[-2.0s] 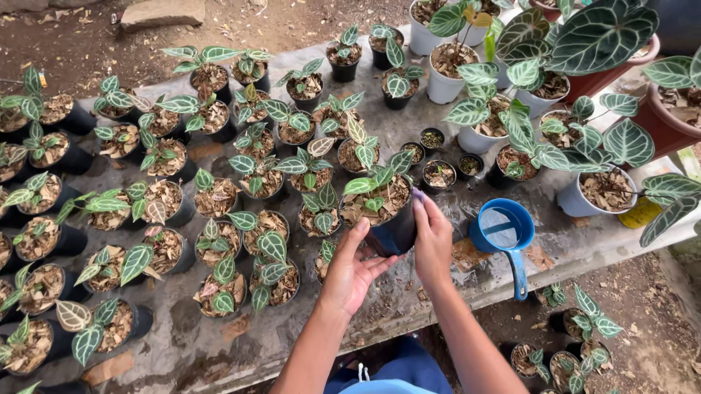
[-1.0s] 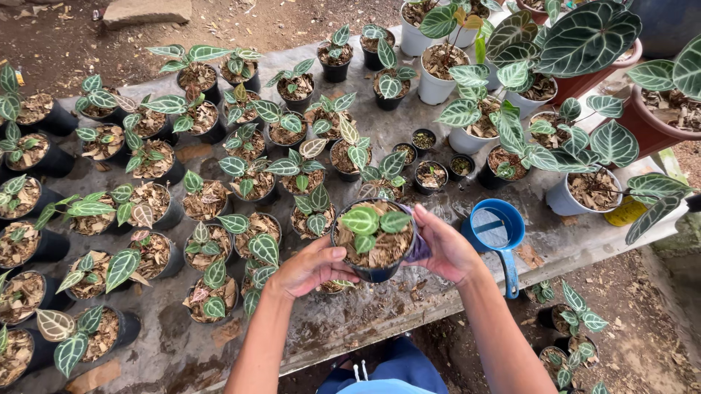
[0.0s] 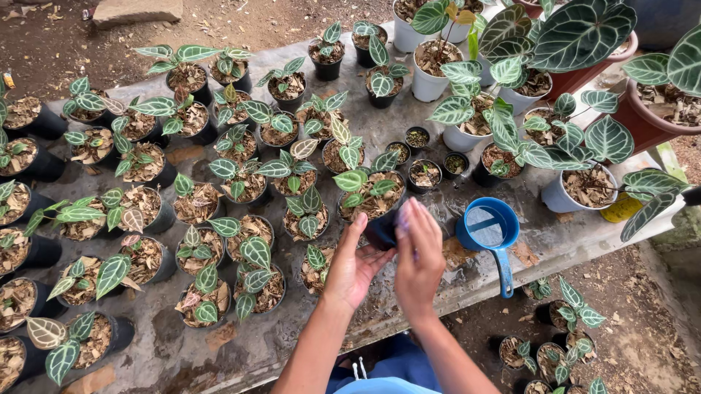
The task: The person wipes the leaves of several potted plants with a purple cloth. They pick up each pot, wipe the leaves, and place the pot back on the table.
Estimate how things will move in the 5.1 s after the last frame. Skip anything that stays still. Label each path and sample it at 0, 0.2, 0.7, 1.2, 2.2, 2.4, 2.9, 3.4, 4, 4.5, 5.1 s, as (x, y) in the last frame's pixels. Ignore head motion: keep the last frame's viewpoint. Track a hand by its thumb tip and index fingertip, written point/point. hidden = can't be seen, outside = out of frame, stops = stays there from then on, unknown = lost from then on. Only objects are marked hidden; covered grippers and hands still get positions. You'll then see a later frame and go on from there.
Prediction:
black pot with small green plant: (377, 207) (381, 210) (386, 216) (391, 217) (404, 199) (398, 188) (409, 197) (408, 221) (409, 221) (406, 207) (406, 209)
purple cloth: (403, 224) (396, 229) (419, 214) (430, 202) (439, 184) (423, 211) (445, 196) (448, 212) (451, 229) (437, 194) (448, 189)
left hand: (360, 224)/(369, 223) (365, 223)/(375, 229) (367, 229)/(377, 230) (369, 233)/(380, 234) (380, 213)/(391, 217) (378, 209)/(393, 214) (389, 214)/(396, 217) (385, 237)/(394, 233) (378, 231)/(373, 214) (384, 217)/(391, 217) (386, 222)/(395, 229)
right hand: (401, 229)/(406, 207) (400, 230)/(402, 215) (419, 218)/(424, 207) (428, 207)/(431, 195) (437, 187)/(435, 177) (424, 225)/(426, 211) (452, 199)/(442, 179) (432, 191)/(407, 181) (446, 200)/(429, 203) (437, 198)/(434, 178) (446, 188)/(449, 177)

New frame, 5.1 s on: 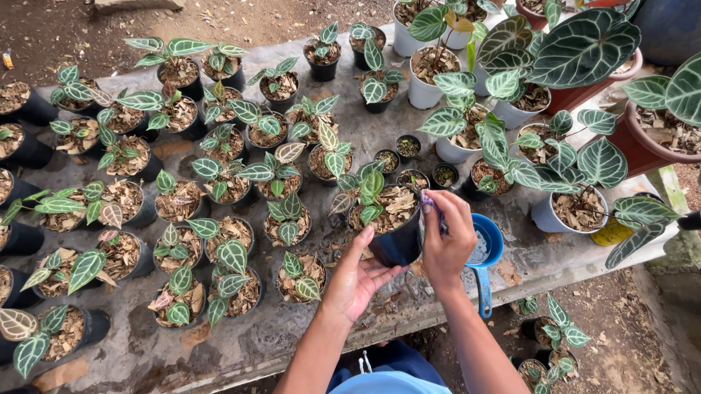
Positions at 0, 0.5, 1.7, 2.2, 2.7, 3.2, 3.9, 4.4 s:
black pot with small green plant: (388, 221) (384, 224) (381, 233) (391, 244) (382, 224) (385, 223) (390, 223) (379, 217)
purple cloth: (429, 206) (418, 197) (419, 234) (432, 254) (424, 237) (430, 214) (427, 219) (413, 227)
left hand: (365, 234)/(377, 240) (360, 237)/(374, 236) (355, 246)/(368, 246) (350, 249)/(360, 229) (359, 239)/(369, 236) (355, 232)/(375, 240) (360, 230)/(377, 237) (352, 229)/(373, 238)
right hand: (427, 204)/(431, 193) (419, 199)/(415, 189) (429, 211)/(401, 207) (429, 222)/(410, 221) (430, 217)/(413, 212) (429, 211)/(426, 199) (422, 225)/(426, 211) (409, 243)/(410, 229)

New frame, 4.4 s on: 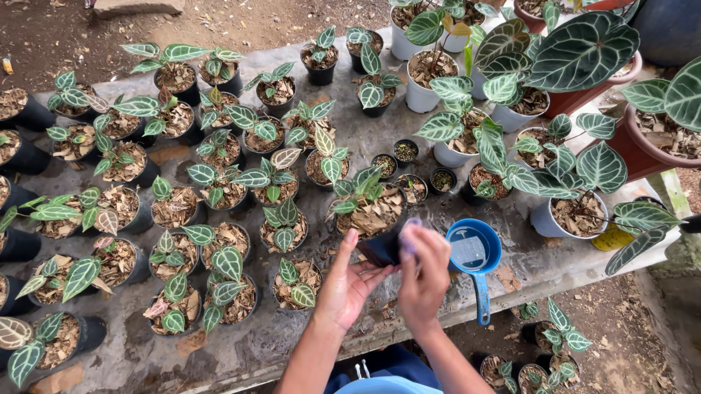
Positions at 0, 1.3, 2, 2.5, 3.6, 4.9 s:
black pot with small green plant: (377, 222) (382, 251) (396, 234) (388, 228) (381, 230) (384, 223)
purple cloth: (410, 233) hidden (439, 252) (430, 220) (424, 233) (415, 235)
left hand: (349, 235)/(371, 242) (345, 254)/(366, 259) (361, 256)/(352, 227) (362, 240)/(376, 243) (356, 248)/(365, 251) (362, 237)/(372, 240)
right hand: (406, 249)/(407, 235) (417, 220)/(394, 225) (441, 219)/(414, 217) (437, 211)/(427, 198) (427, 234)/(426, 216) (410, 247)/(415, 221)

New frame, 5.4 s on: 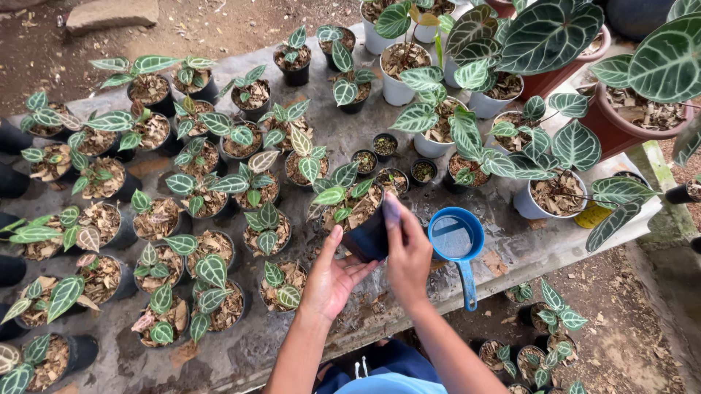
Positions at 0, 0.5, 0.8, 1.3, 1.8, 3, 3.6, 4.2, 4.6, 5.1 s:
black pot with small green plant: (361, 219) (361, 223) (365, 226) (380, 233) (399, 228) (377, 229) (364, 234) (374, 240) (382, 226) (381, 230)
purple cloth: (391, 210) (394, 214) (404, 208) (443, 245) (438, 240) (402, 202) (398, 225) (402, 264) (409, 253) (448, 223)
left hand: (333, 232)/(349, 235) (334, 235)/(352, 236) (335, 236)/(354, 238) (356, 247)/(369, 249) (381, 239)/(390, 242) (357, 244)/(365, 248) (339, 251)/(351, 242) (323, 233)/(341, 228) (361, 240)/(367, 231) (347, 233)/(368, 241)
right hand: (392, 219)/(392, 200) (396, 217)/(396, 200) (403, 216)/(397, 203) (446, 241)/(443, 239) (448, 242)/(446, 237) (410, 194)/(389, 188) (414, 197)/(384, 204) (408, 216)/(381, 224) (427, 219)/(403, 212) (439, 227)/(438, 221)

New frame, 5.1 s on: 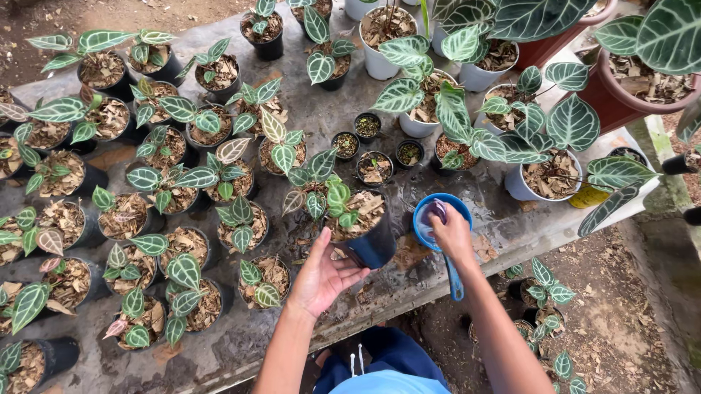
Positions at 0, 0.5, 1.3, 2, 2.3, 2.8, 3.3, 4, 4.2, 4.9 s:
black pot with small green plant: (361, 227) (358, 221) (350, 236) (350, 253) (360, 240) (365, 232) (362, 231) (352, 219) (357, 230) (346, 240)
purple cloth: (436, 211) (431, 212) (376, 210) (384, 236) (387, 246) (391, 262) (437, 217) (384, 226) (391, 216) (372, 208)
left hand: (323, 233)/(349, 237) (321, 227)/(350, 233) (318, 248)/(339, 247) (308, 254)/(329, 252) (306, 243)/(326, 231) (343, 252)/(353, 236) (324, 237)/(356, 242) (325, 235)/(345, 235) (324, 247)/(343, 246) (312, 257)/(336, 257)
right hand: (426, 216)/(426, 209) (430, 207)/(423, 204) (383, 190)/(361, 184) (377, 211)/(355, 223) (391, 212)/(365, 218) (411, 224)/(388, 215) (438, 230)/(438, 223) (384, 228)/(383, 203) (401, 206)/(387, 188) (381, 201)/(358, 202)

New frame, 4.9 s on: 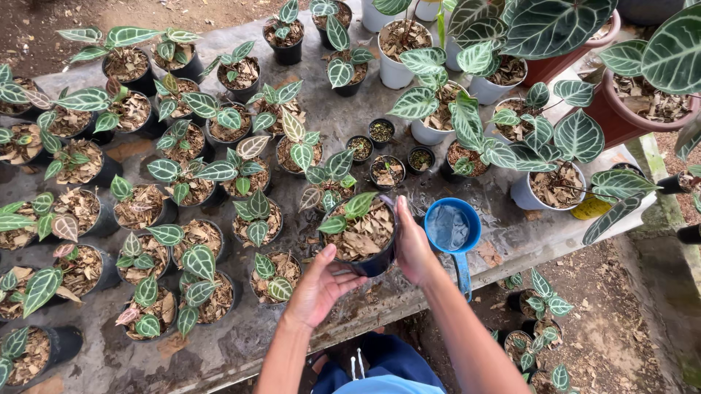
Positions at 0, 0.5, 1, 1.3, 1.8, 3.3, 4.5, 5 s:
black pot with small green plant: (363, 234) (360, 246) (377, 226) (374, 229) (368, 224) (366, 237) (379, 233) (369, 222)
purple cloth: (389, 205) (399, 258) (402, 257) (417, 225) (433, 227) hidden (436, 220) (423, 219)
left hand: (331, 248)/(352, 251) (314, 241)/(339, 242) (360, 244)/(361, 230) (349, 241)/(365, 241) (338, 226)/(359, 230) (331, 251)/(351, 246) (352, 244)/(367, 247) (342, 230)/(354, 232)
right hand: (399, 198)/(375, 199) (393, 214)/(369, 221) (423, 219)/(400, 211) (419, 215)/(408, 211) (440, 231)/(437, 221) (394, 191)/(361, 200) (436, 223)/(439, 213) (429, 214)/(422, 210)

